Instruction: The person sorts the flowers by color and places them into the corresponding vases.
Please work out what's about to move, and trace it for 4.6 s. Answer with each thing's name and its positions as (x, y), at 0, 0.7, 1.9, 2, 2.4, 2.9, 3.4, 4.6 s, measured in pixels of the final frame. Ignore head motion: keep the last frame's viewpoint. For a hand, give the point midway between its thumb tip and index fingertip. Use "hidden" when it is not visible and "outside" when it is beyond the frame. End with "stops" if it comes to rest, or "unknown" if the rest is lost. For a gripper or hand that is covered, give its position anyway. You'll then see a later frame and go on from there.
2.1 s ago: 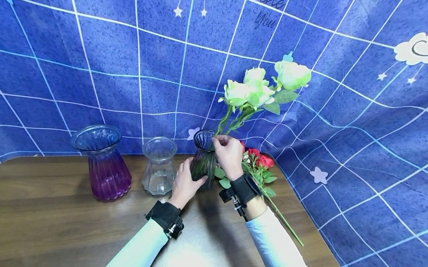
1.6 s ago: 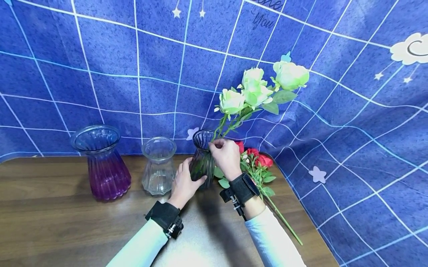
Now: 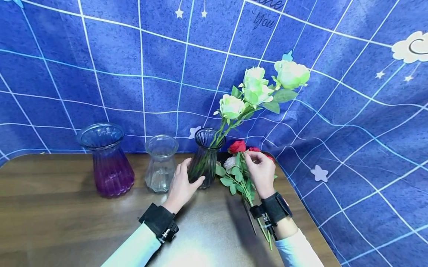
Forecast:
pale pink peony spray with bud: (241, 177) (241, 177) (241, 177) (241, 177) (244, 181) (244, 181) (242, 180) (250, 174)
left hand: (192, 167) (166, 168) (149, 163) (149, 162) (150, 161) stops
right hand: (241, 154) (250, 189) (248, 205) (247, 205) (246, 206) (245, 206) (244, 205) (247, 193)

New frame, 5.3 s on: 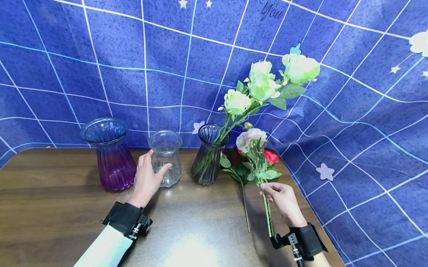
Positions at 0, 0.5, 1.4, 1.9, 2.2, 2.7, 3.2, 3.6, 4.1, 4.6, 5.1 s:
pale pink peony spray with bud: (259, 165) (272, 162) (327, 140) (322, 115) (295, 99) (246, 71) (212, 54) (194, 56) (188, 62) (191, 68) (185, 79)
right hand: (256, 186) (268, 188) (298, 178) (288, 164) (265, 156) (221, 133) (191, 112) (179, 109) (176, 106) (176, 111) (170, 118)

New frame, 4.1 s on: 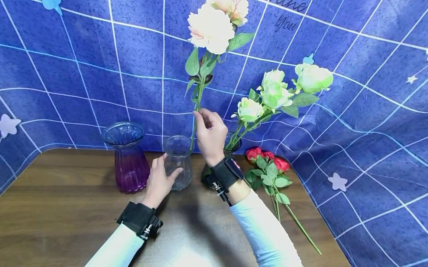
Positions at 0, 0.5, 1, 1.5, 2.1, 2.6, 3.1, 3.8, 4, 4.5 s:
pale pink peony spray with bud: (204, 70) (207, 77) (200, 86) (201, 105) (210, 125) (204, 130) (198, 135) stops
right hand: (191, 112) (192, 117) (186, 124) (184, 136) (189, 150) (189, 144) (189, 148) (206, 166) (219, 170) (243, 186)

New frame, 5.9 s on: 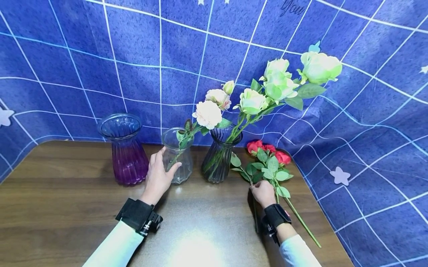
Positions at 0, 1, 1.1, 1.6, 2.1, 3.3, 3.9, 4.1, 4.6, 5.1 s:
single pale pink rose: (250, 179) (267, 168) (270, 167) (277, 165) (255, 153) (203, 75) (195, 82) (194, 85) (184, 101) (178, 118)
right hand: (247, 189) (265, 185) (266, 185) (270, 187) (248, 179) (197, 103) (189, 105) (188, 107) (183, 119) (179, 133)

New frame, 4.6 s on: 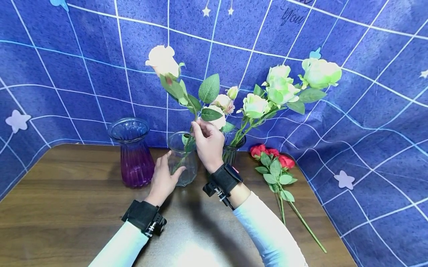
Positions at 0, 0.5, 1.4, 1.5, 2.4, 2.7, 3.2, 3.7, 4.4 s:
single pale pink rose: (189, 105) (184, 121) (183, 125) (183, 126) (165, 138) stops
right hand: (188, 123) (185, 136) (185, 148) (187, 149) (183, 149) (189, 155) (215, 164) (256, 171) (286, 194)

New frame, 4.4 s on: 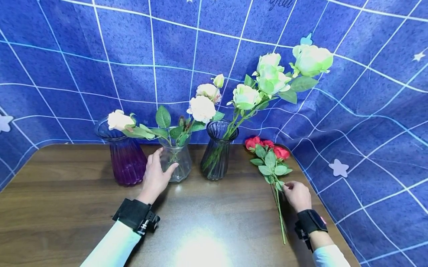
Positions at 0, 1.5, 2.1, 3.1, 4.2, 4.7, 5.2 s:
single red rose: (274, 177) (273, 174) (276, 175) (316, 151) (293, 112) (199, 60) (155, 43)
left hand: (165, 156) (164, 158) (140, 170) (114, 159) stops
right hand: (281, 186) (274, 186) (277, 187) (303, 171) (264, 144) (191, 112) (148, 94)

